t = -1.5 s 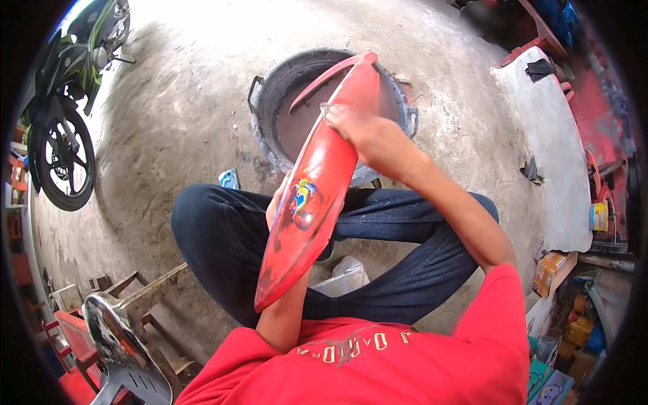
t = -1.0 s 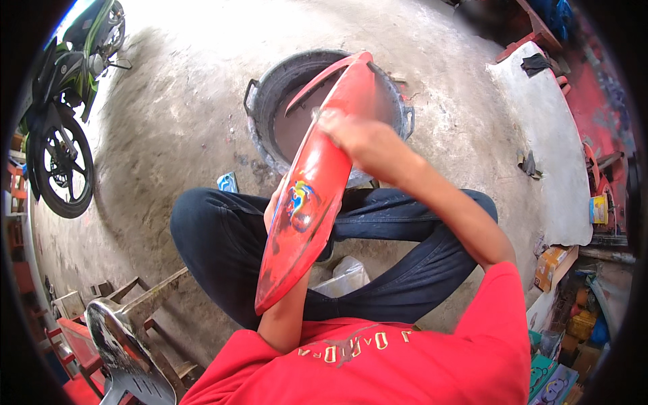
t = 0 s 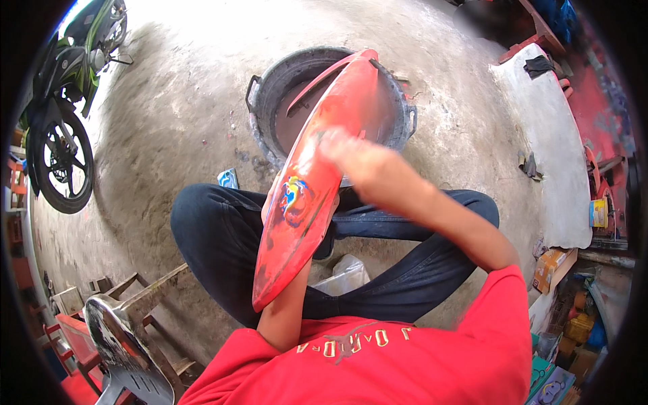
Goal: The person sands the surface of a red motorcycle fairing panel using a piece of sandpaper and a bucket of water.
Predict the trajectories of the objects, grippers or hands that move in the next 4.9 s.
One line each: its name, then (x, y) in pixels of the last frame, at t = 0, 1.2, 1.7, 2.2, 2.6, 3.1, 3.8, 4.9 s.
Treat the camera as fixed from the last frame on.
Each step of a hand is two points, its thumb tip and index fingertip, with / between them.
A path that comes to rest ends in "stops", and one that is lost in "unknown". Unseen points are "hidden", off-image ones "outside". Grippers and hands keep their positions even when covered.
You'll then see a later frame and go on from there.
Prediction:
piece of sandpaper: (325, 139) (325, 137) (313, 138) (301, 144) (299, 145) (309, 161) (333, 119) (289, 165)
left hand: (274, 180)/(298, 160) (280, 182)/(305, 163) (274, 181)/(295, 165) (278, 185)/(294, 168) (273, 182)/(295, 165) (272, 180)/(293, 161) (279, 179)/(303, 163) (285, 175)/(311, 161)
right hand: (336, 187)/(315, 166) (340, 170)/(321, 148) (335, 162)/(319, 141) (324, 167)/(305, 146) (331, 168)/(308, 149) (332, 184)/(308, 165) (338, 166)/(320, 142) (328, 167)/(307, 147)

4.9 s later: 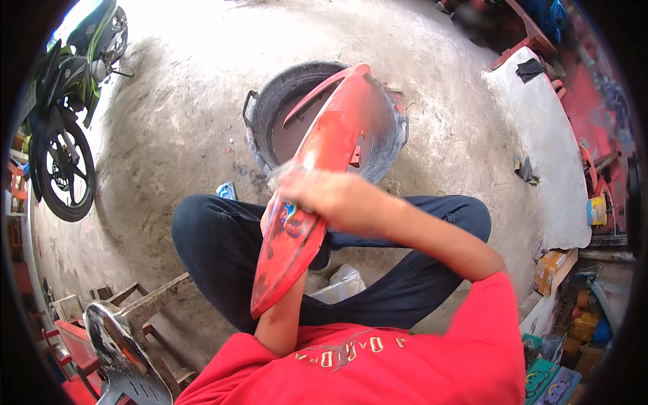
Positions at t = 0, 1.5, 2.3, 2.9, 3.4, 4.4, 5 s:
piece of sandpaper: (283, 177) (292, 162) (289, 177) (290, 161) (287, 171) (291, 192) (314, 147)
left hand: (281, 187)/(305, 173) (268, 198)/(286, 180) (277, 192)/(296, 176) (274, 194)/(294, 178) (271, 198)/(289, 183) (272, 194)/(296, 176) (276, 194)/(295, 177)
right hand: (321, 178)/(300, 159) (319, 187)/(299, 168) (315, 192)/(296, 174) (321, 177)/(303, 157) (323, 174)/(302, 156) (325, 198)/(303, 180) (327, 177)/(311, 153)

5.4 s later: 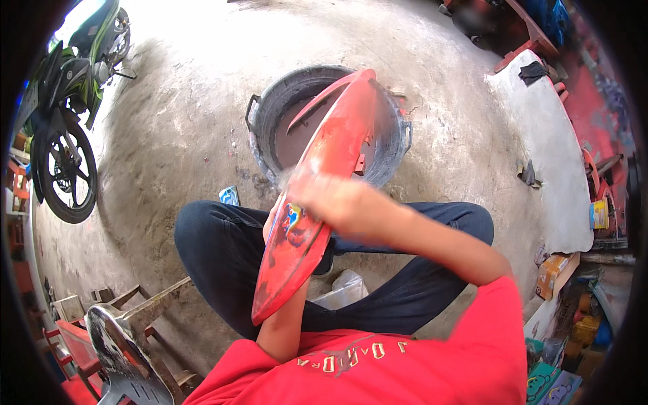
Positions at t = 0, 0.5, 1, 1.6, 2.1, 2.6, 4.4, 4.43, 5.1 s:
piece of sandpaper: (294, 182) (301, 162) (314, 150) (290, 201) (293, 201) (292, 203) (297, 178) (289, 203) (335, 140)
left hand: (277, 198)/(299, 183) (280, 201)/(299, 184) (280, 199)/(299, 183) (271, 205)/(286, 188) (276, 205)/(292, 187) (275, 201)/(295, 183) (277, 200)/(299, 185) (275, 200)/(296, 185) (282, 199)/(305, 186)
right hand: (330, 188)/(310, 168) (326, 189)/(306, 169) (327, 188)/(306, 170) (326, 196)/(304, 176) (329, 211)/(307, 190) (324, 222)/(300, 205) (320, 216)/(297, 202) (314, 228)/(289, 215) (338, 176)/(323, 157)

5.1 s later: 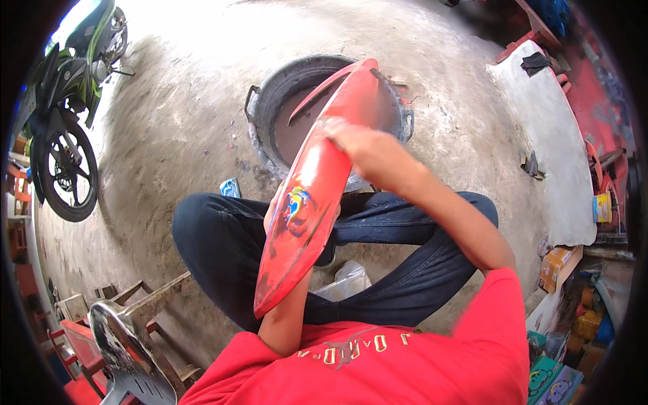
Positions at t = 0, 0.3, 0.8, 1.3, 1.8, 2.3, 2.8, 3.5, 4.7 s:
piece of sandpaper: (330, 128) (320, 135) (327, 127) (318, 135) (318, 156) (315, 166) (303, 180) (287, 182) (333, 135)
left hand: (278, 190)/(301, 176) (266, 200)/(279, 184) (275, 195)/(294, 178) (278, 193)/(297, 175) (274, 194)/(291, 177) (269, 190)/(290, 173) (275, 194)/(295, 176) (274, 193)/(293, 177) (260, 196)/(280, 176)
right hand: (334, 165)/(318, 146) (325, 182)/(302, 164) (333, 170)/(312, 150) (326, 167)/(306, 149) (332, 178)/(316, 157) (333, 180)/(314, 160) (330, 194)/(313, 172) (323, 187)/(304, 165) (338, 177)/(321, 153)

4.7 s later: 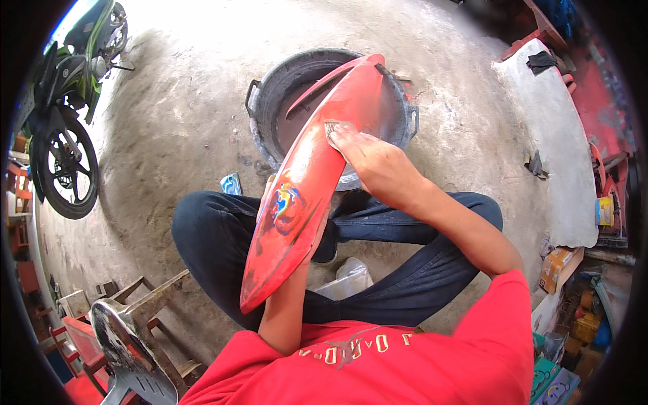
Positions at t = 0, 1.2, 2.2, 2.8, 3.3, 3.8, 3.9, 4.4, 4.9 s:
piece of sandpaper: (337, 133) (287, 178) (322, 123) (311, 153) (303, 185) (297, 188) (331, 128) (321, 132) (308, 141)
left hand: (262, 194)/(282, 173) (285, 204)/(292, 177) (265, 183)/(289, 166) (261, 183)/(281, 165) (261, 185)/(287, 170) (259, 187)/(283, 171) (282, 187)/(301, 173) (265, 190)/(292, 173) (313, 196)/(306, 178)
right hand: (342, 175)/(325, 151) (320, 185)/(301, 165) (336, 153)/(310, 131) (346, 166)/(321, 145) (339, 192)/(311, 174) (329, 196)/(305, 177) (342, 161)/(320, 142) (335, 170)/(310, 149) (329, 170)/(305, 148)

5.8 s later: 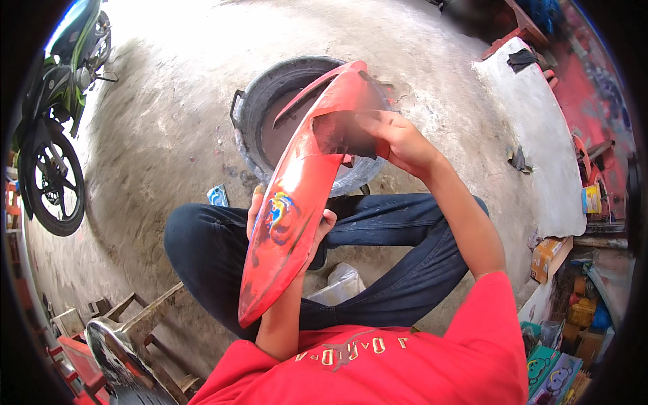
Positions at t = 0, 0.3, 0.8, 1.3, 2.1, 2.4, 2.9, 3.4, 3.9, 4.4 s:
piece of sandpaper: (344, 134) (399, 133) (383, 125) (371, 120) (299, 186) (290, 181) (292, 183) (298, 180) (312, 164) (315, 149)
left hand: (251, 194)/(284, 174) (254, 190)/(283, 169) (240, 194)/(273, 172) (239, 193)/(270, 173) (249, 197)/(275, 177) (249, 201)/(274, 180) (250, 195)/(279, 174) (248, 194)/(273, 174) (251, 197)/(281, 176) (252, 196)/(280, 176)
right hand: (360, 115)/(340, 124) (396, 121)/(386, 125) (320, 150)/(318, 147) (355, 120)/(355, 117) (328, 195)/(299, 180) (320, 195)/(297, 175) (323, 194)/(297, 177) (317, 205)/(299, 183) (321, 198)/(303, 177) (324, 190)/(305, 169)

